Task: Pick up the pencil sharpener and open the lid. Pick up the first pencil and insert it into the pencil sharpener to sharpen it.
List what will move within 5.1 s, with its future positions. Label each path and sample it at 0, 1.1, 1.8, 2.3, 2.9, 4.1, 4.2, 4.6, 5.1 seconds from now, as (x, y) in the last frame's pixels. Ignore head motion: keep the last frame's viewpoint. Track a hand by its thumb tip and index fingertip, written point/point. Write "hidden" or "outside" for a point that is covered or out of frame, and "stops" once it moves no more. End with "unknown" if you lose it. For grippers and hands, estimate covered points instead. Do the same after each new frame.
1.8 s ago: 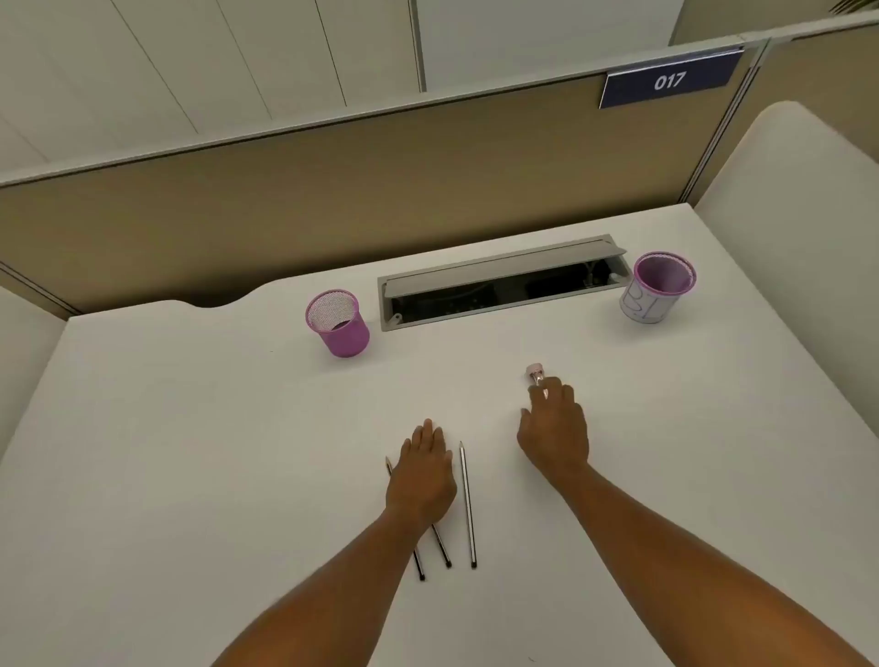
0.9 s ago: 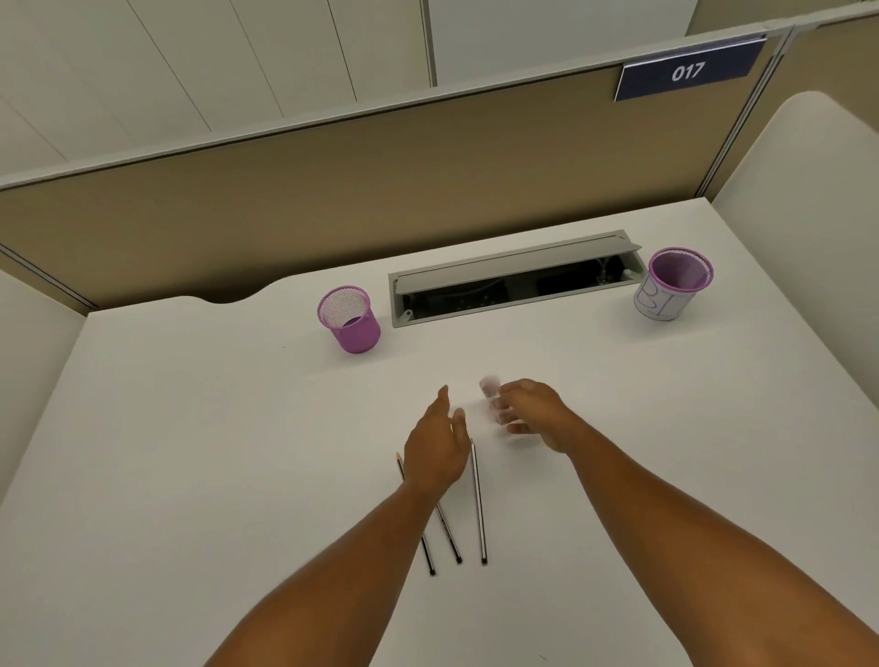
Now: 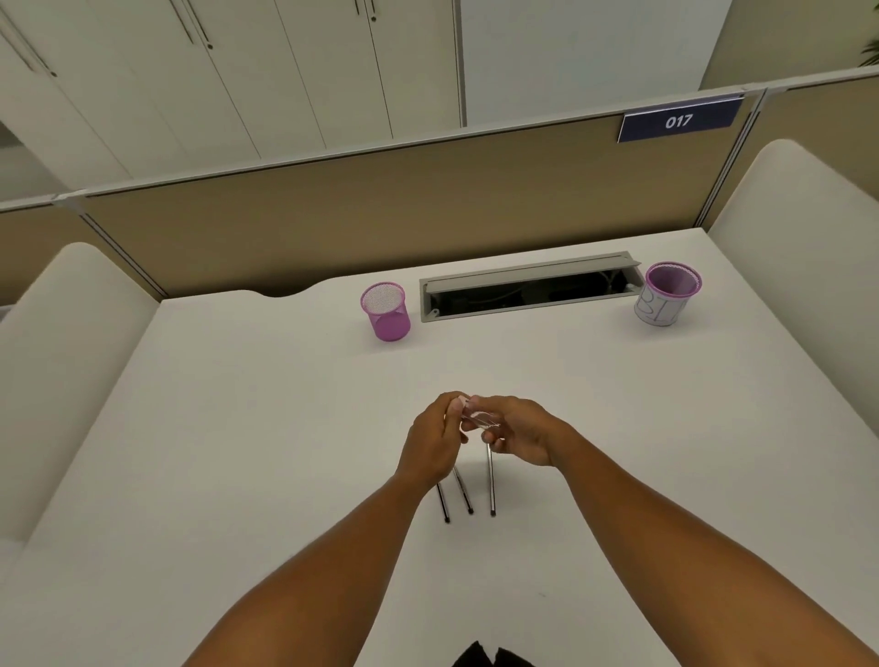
pink and clear pencil sharpener: (477, 415) (438, 420) (399, 442) (402, 450) (395, 415) (380, 366) (377, 367) (369, 341) (388, 325)
black and silver pencil: (490, 472) (490, 472) (490, 472) (490, 461) (471, 410) (458, 367) (456, 368) (441, 356) (448, 351)
left hand: (457, 398)/(473, 403) (412, 389)/(449, 409) (410, 433)/(407, 431) (418, 452)/(417, 444) (408, 424)/(407, 413) (393, 365)/(390, 358) (389, 364)/(391, 362) (380, 329)/(396, 340) (399, 327)/(410, 324)
right hand: (473, 403)/(463, 417) (451, 403)/(443, 416) (475, 467)/(489, 466) (493, 474)/(497, 463) (480, 417)/(468, 413) (465, 363)/(463, 373) (463, 363)/(462, 376) (441, 353)/(448, 361) (445, 351)/(455, 369)

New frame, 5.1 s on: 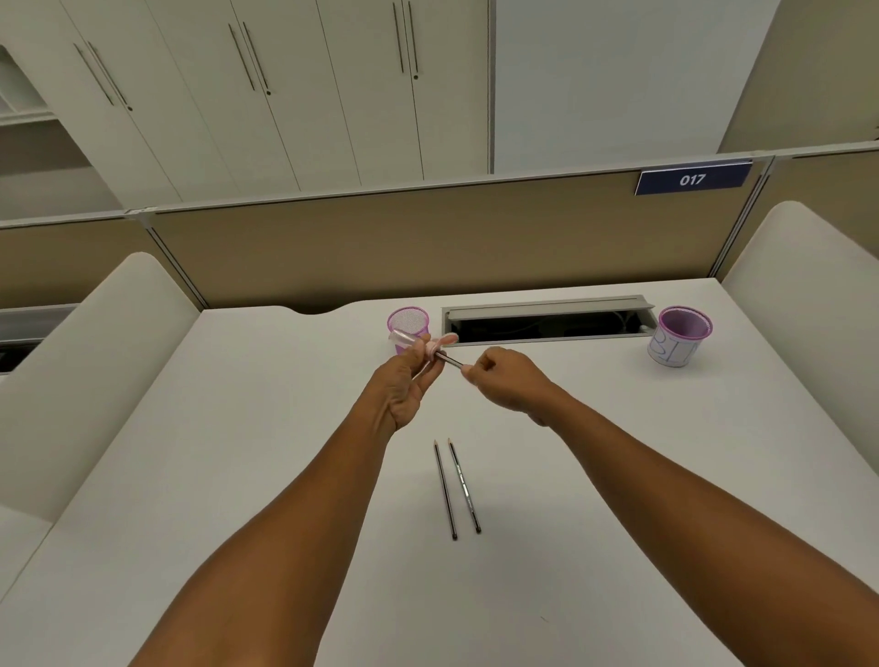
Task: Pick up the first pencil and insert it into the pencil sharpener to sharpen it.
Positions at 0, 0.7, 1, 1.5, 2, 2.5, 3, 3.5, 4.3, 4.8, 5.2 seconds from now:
pink and clear pencil sharpener: (416, 341) (412, 330) (418, 332) (428, 319) (423, 333) (427, 349) (421, 345) (426, 343) stops
black and silver pencil: (468, 369) (472, 353) (479, 362) (477, 346) (481, 354) (480, 366) (477, 367) (482, 373) (482, 369) (472, 370) (478, 363)
left hand: (426, 343)/(436, 342) (421, 330)/(426, 325) (426, 335)/(435, 330) (436, 323)/(445, 317) (433, 336)/(441, 330) (437, 350)/(445, 343) (432, 347)/(441, 342) (434, 348)/(444, 342) stops
right hand: (467, 366)/(475, 384) (476, 350)/(488, 359) (484, 352)/(481, 376) (482, 335)/(487, 366) (488, 348)/(498, 365) (484, 358)/(496, 374) (476, 361)/(493, 373) (482, 362)/(484, 387) (477, 366)/(490, 374) (472, 363)/(489, 386) (489, 365)/(494, 377)

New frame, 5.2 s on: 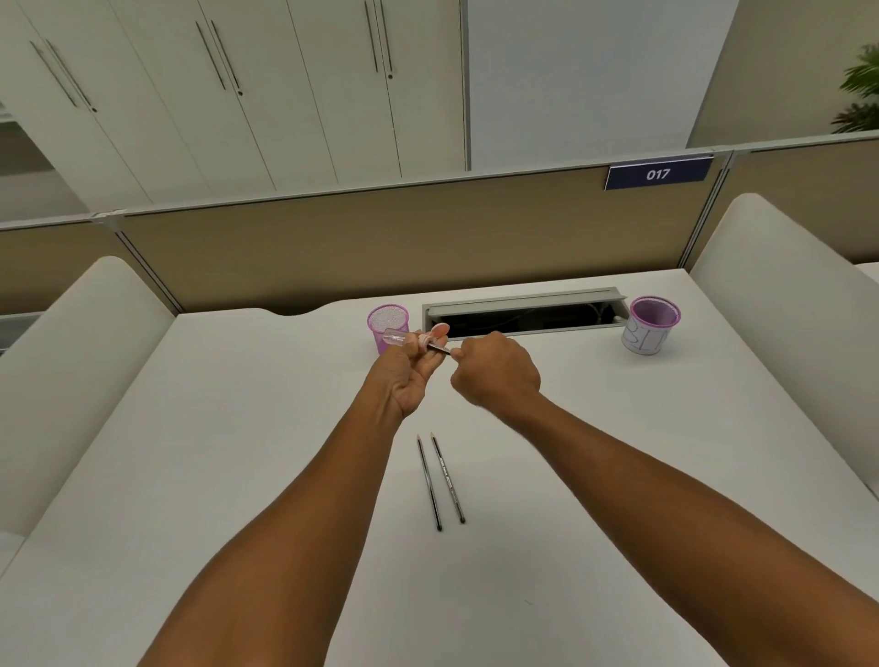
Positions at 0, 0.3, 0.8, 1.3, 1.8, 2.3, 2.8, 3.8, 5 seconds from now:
pink and clear pencil sharpener: (407, 338) (409, 341) (405, 328) (404, 330) (406, 317) (407, 316) (406, 323) (403, 330) (400, 331)
black and silver pencil: (455, 355) (450, 357) (455, 351) (458, 343) (455, 339) (455, 337) (462, 346) (459, 345) (459, 356)
left hand: (419, 342)/(428, 337) (422, 346)/(428, 339) (416, 332)/(425, 327) (419, 334)/(419, 325) (415, 319)/(423, 315) (417, 319)/(429, 314) (415, 326)/(426, 322) (415, 333)/(421, 328) (407, 331)/(414, 328)
right hand: (466, 356)/(471, 368) (453, 355)/(470, 366) (459, 349)/(474, 369) (470, 351)/(477, 357) (454, 332)/(471, 346) (454, 329)/(465, 353) (465, 334)/(468, 362) (465, 338)/(473, 351) (461, 348)/(466, 369)

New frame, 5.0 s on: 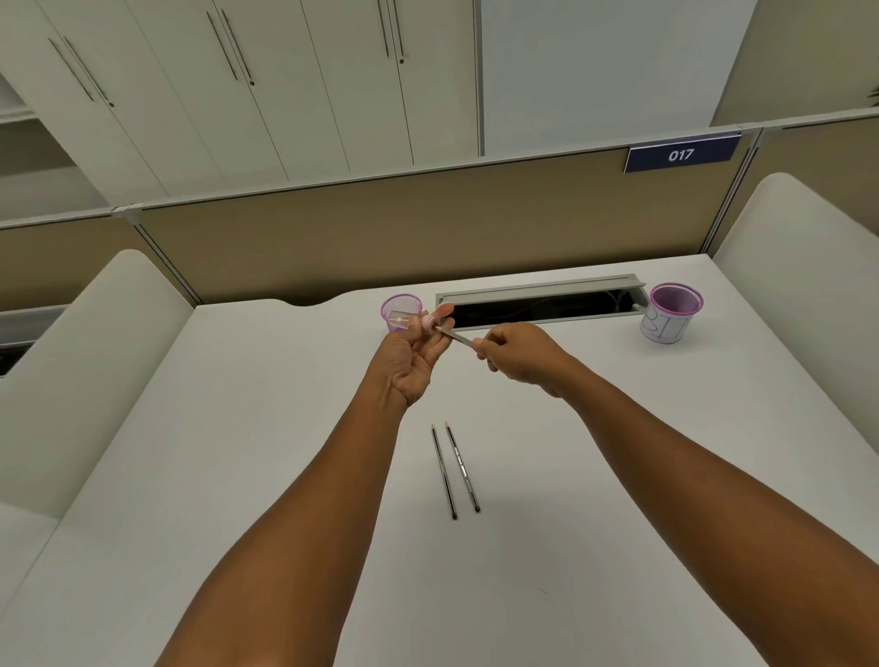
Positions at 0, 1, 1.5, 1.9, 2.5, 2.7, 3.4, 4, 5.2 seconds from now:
black and silver pencil: (474, 345) (481, 338) (472, 342) (482, 340) (474, 331) (470, 330) (469, 326) (469, 328) (476, 338)
left hand: (421, 321)/(428, 318) (433, 321)/(441, 317) (427, 322)/(437, 316) (430, 319)/(438, 314) (430, 312)/(438, 302) (425, 311)/(432, 302) (425, 313)/(431, 306) (424, 314)/(433, 306) (439, 324)/(446, 316)
right hand: (475, 338)/(481, 359) (477, 331)/(486, 338) (469, 339)/(484, 347) (483, 323)/(484, 352) (473, 320)/(477, 350) (465, 329)/(475, 338) (474, 316)/(486, 329) (473, 323)/(485, 332) (480, 331)/(490, 337)

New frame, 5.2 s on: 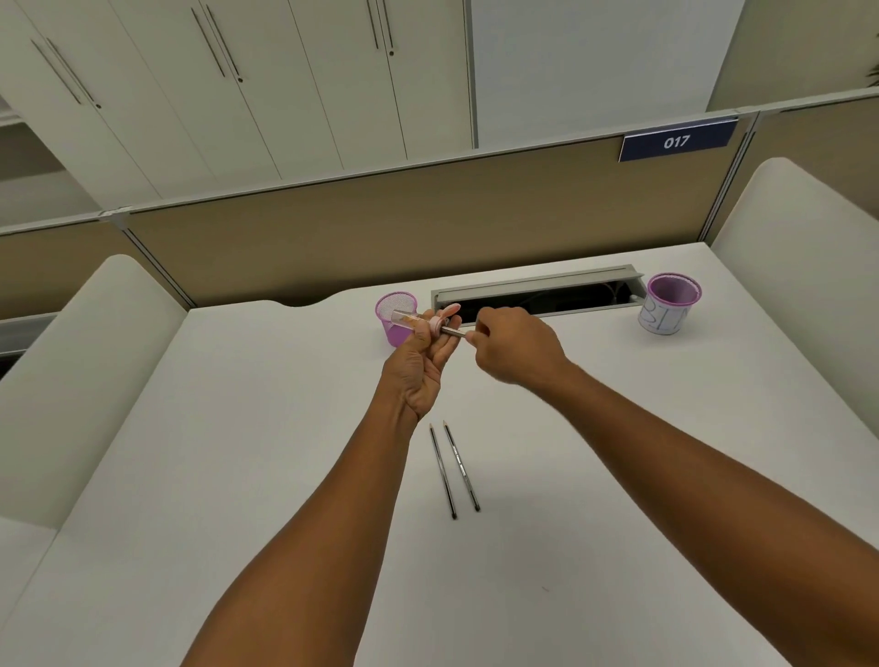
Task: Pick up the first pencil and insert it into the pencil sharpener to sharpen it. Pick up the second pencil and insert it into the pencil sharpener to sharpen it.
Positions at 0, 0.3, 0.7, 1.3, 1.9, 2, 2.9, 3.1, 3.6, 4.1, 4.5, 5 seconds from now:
pink and clear pencil sharpener: (416, 322) (418, 321) (413, 315) (415, 321) (420, 321) (416, 319) (403, 340) (407, 353) (415, 390) (415, 397) (415, 398) (407, 395)
black and silver pencil: (470, 337) (477, 347) (468, 335) (468, 343) (480, 352) (475, 347) (500, 374) (509, 396) (513, 434) (517, 443) stops
left hand: (432, 324)/(439, 316) (432, 325)/(442, 318) (425, 318)/(434, 311) (429, 325)/(437, 317) (434, 325)/(444, 317) (431, 323)/(441, 315) (411, 339)/(423, 330) (413, 355)/(426, 348) (422, 388)/(432, 386) (421, 395)/(430, 392) (419, 397)/(428, 395) (411, 393)/(421, 391)
right hand: (473, 330)/(484, 336) (482, 337)/(474, 355) (469, 328)/(484, 337) (464, 341)/(479, 345) (475, 336)/(472, 365) (474, 338)/(474, 365) (495, 366)/(494, 366) (507, 392)/(506, 391) (514, 433)/(512, 432) (519, 443)/(517, 441) (511, 446)/(514, 440) (458, 464)/(464, 460)

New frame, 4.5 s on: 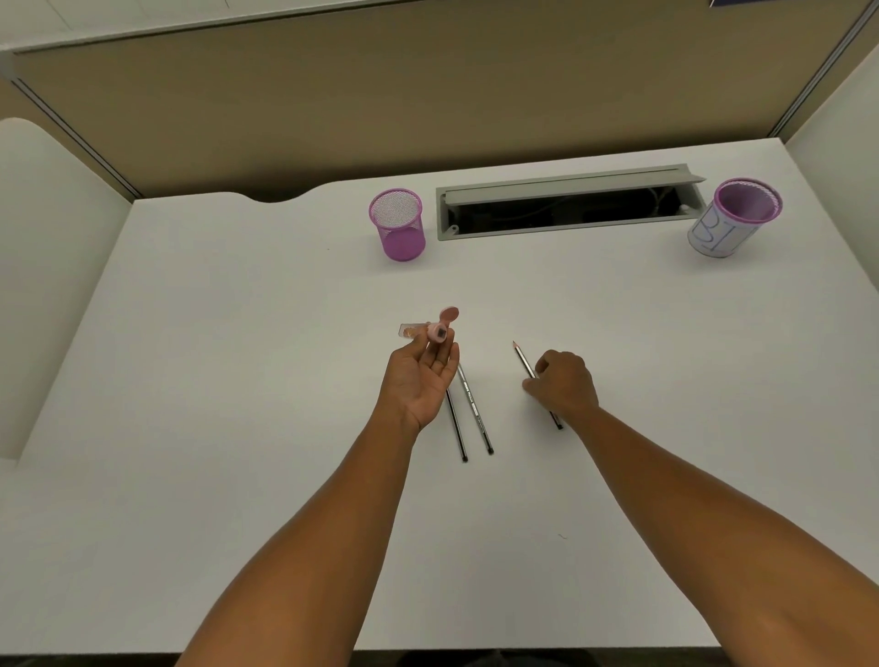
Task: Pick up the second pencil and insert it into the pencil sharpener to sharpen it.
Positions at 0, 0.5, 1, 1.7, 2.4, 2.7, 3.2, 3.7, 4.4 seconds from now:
pink and clear pencil sharpener: (424, 331) (414, 327) (397, 307) (410, 271) (400, 265) (411, 259) (418, 270) (421, 252) (423, 241)
black and silver pencil: (474, 403) (472, 403) (492, 341) (498, 290) (497, 280) (494, 272) (498, 273) (495, 277) (505, 264)
left hand: (430, 330)/(441, 328) (420, 325)/(431, 322) (407, 305)/(420, 303) (424, 268)/(438, 266) (416, 264)/(427, 260) (423, 259)/(441, 256) (436, 269)/(450, 268) (436, 253)/(448, 249) (439, 241)/(450, 233)
right hand: (531, 384)/(535, 378) (471, 403)/(477, 398) (494, 339)/(488, 339) (492, 285)/(488, 281) (499, 277)/(504, 281) (503, 262)/(516, 285) (507, 269)/(513, 268) (494, 271)/(507, 285) (511, 254)/(526, 265)

